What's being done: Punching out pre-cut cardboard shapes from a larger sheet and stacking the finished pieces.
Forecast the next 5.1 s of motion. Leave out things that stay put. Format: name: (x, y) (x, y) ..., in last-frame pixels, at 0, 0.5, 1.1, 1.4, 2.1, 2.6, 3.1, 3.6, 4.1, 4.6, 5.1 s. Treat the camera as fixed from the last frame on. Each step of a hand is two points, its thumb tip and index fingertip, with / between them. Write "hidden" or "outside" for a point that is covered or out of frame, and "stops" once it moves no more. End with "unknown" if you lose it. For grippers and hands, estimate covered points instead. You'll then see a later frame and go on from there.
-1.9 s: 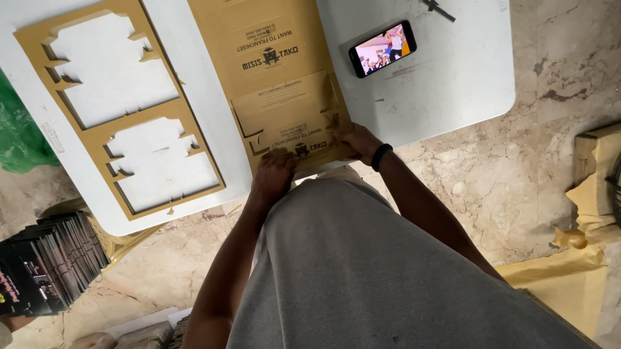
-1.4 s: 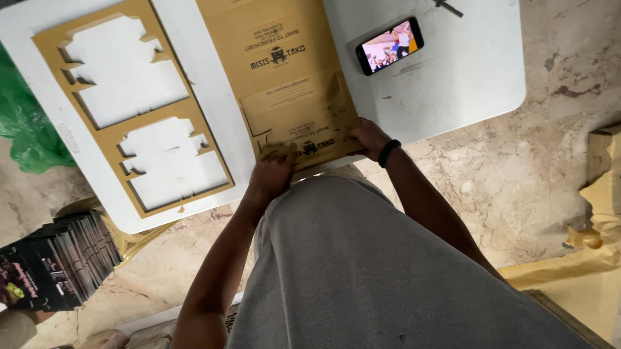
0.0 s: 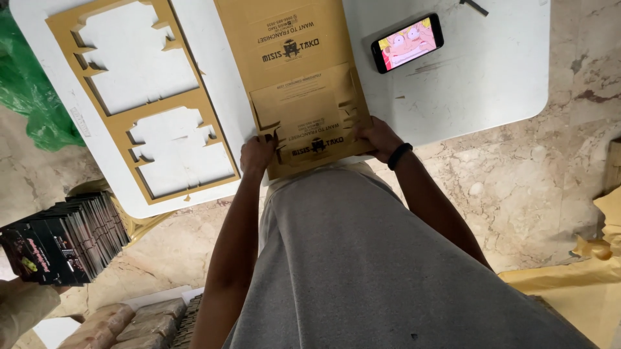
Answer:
bunch of printed cardboard box blanks: (310, 114) (310, 117) (309, 115) (310, 116) (309, 115) (309, 114) (309, 113) (308, 116) (297, 108) (298, 109) (302, 115)
left hand: (277, 139)/(262, 143) (278, 137)/(260, 148) (279, 137)/(260, 146) (280, 136)/(264, 145) (267, 132)/(261, 136) (279, 130)/(264, 134) (277, 133)/(262, 135) (268, 129)/(264, 135) (265, 129)/(261, 135) (275, 145)/(265, 154) (275, 142)/(270, 145)
right hand: (348, 132)/(353, 122) (348, 127)/(354, 120) (349, 124)/(353, 118) (346, 124)/(350, 120) (348, 136)/(351, 122) (350, 129)/(355, 123) (347, 131)/(354, 124) (295, 129)/(302, 140) (281, 134)/(286, 141) (287, 139)/(299, 145) (286, 154)/(298, 152)

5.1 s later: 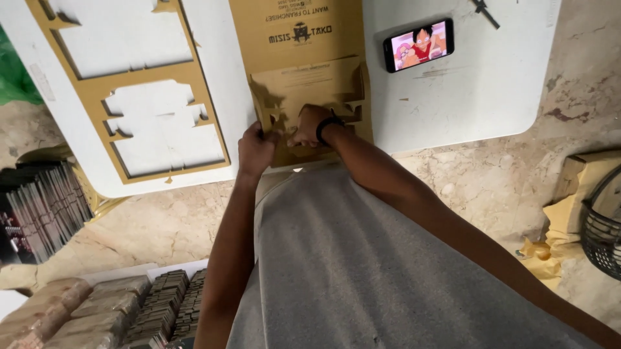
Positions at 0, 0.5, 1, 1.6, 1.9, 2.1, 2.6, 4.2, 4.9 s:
stack of long die-cut brown cardboard sheets: (305, 62) (309, 63) (312, 66) (318, 64) (323, 65) (326, 62) (342, 50) (311, 54) (317, 60)
bunch of printed cardboard box blanks: (312, 107) (315, 110) (319, 115) (319, 118) (319, 115) (319, 115) (374, 151) hidden hidden
left hand: (280, 132)/(274, 134) (282, 134)/(283, 137) (312, 142)/(312, 132) (319, 121)/(310, 114) (319, 117)/(310, 114) (317, 105)/(308, 102) (317, 81)/(308, 82) (323, 161)/(323, 165) (333, 164)/(331, 164)
right hand: (291, 145)/(305, 146) (325, 166)/(324, 147) (335, 151)/(338, 141) (332, 138)/(337, 140) (335, 130)/(341, 133) (337, 131)/(344, 129) (396, 169)/(398, 165) unknown

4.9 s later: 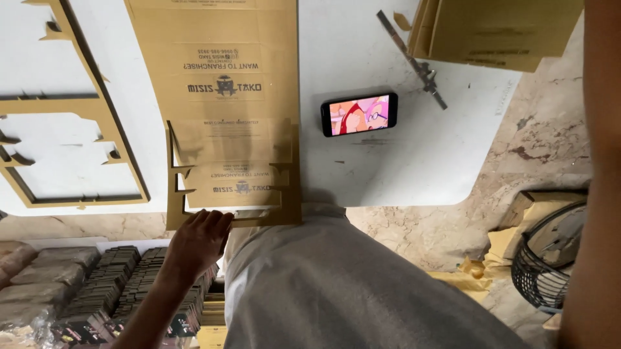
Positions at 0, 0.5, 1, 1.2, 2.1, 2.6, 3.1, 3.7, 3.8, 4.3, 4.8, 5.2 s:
stack of long die-cut brown cardboard sheets: (228, 109) (207, 126) outside outside outside (135, 314) (204, 237) (208, 218) (204, 224) (210, 223) (209, 214) (210, 209)
left hand: (229, 227)/(229, 225) (178, 218)/(171, 219) unknown

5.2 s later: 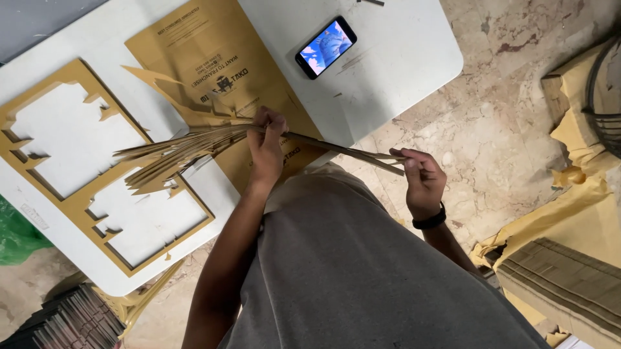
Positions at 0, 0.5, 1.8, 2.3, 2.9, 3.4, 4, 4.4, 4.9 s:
stack of long die-cut brown cardboard sheets: (257, 129) (269, 134) (266, 137) (266, 121) (259, 123) (251, 119) (259, 117) (259, 114) (230, 90)
left hand: (278, 117)/(276, 132) (278, 119)/(285, 131) (278, 128)/(285, 135) (281, 106)/(286, 117) (280, 104)/(293, 121) (282, 110)/(287, 104) (274, 128)/(275, 116) (276, 125)/(276, 117) (238, 98)/(239, 92)
right hand: (410, 158)/(404, 149) (415, 147)/(412, 142) (401, 156)/(398, 153) (392, 153)/(395, 144) (387, 157)/(385, 145) (368, 149)/(373, 142) (370, 149)/(377, 142) (373, 151)/(379, 143) (360, 120)/(363, 119)

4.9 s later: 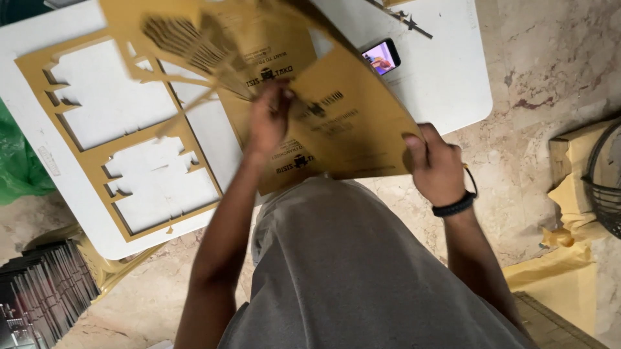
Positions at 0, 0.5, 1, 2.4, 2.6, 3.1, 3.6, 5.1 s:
stack of long die-cut brown cardboard sheets: (286, 82) (249, 99) (269, 92) (289, 101) (287, 97) (284, 101) (280, 101) (276, 94)
left hand: (290, 91)/(291, 86) (230, 97)/(241, 88) (249, 93)/(256, 82) (245, 157)/(244, 156) (258, 156)/(255, 156) (261, 158)/(254, 162) (258, 157)/(248, 158) (247, 139)/(241, 142)
right hand: (405, 139)/(405, 138) (362, 155)/(373, 171) (381, 164)/(389, 183) (349, 141)/(344, 141) (351, 141)/(347, 140) (348, 144)/(351, 144) (267, 131)/(273, 146) (256, 121)/(268, 130)

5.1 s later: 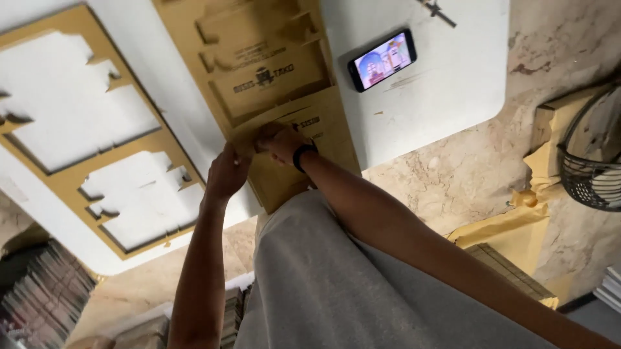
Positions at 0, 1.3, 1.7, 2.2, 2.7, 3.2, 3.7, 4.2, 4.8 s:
left hand: (247, 155)/(239, 156) (266, 182)/(259, 182) (277, 185)/(262, 185) (273, 191)/(261, 198) (269, 182)/(256, 182) (267, 164)/(264, 172) (272, 162)/(260, 167) (260, 158)/(244, 168) (268, 154)/(263, 152)
right hand: (258, 141)/(274, 156) (265, 177)/(286, 180) (282, 184)/(289, 183) (286, 192)/(294, 181) (278, 177)/(294, 187) (257, 161)/(278, 175) (280, 172)/(293, 178) (271, 158)/(281, 170) (256, 153)/(269, 169)

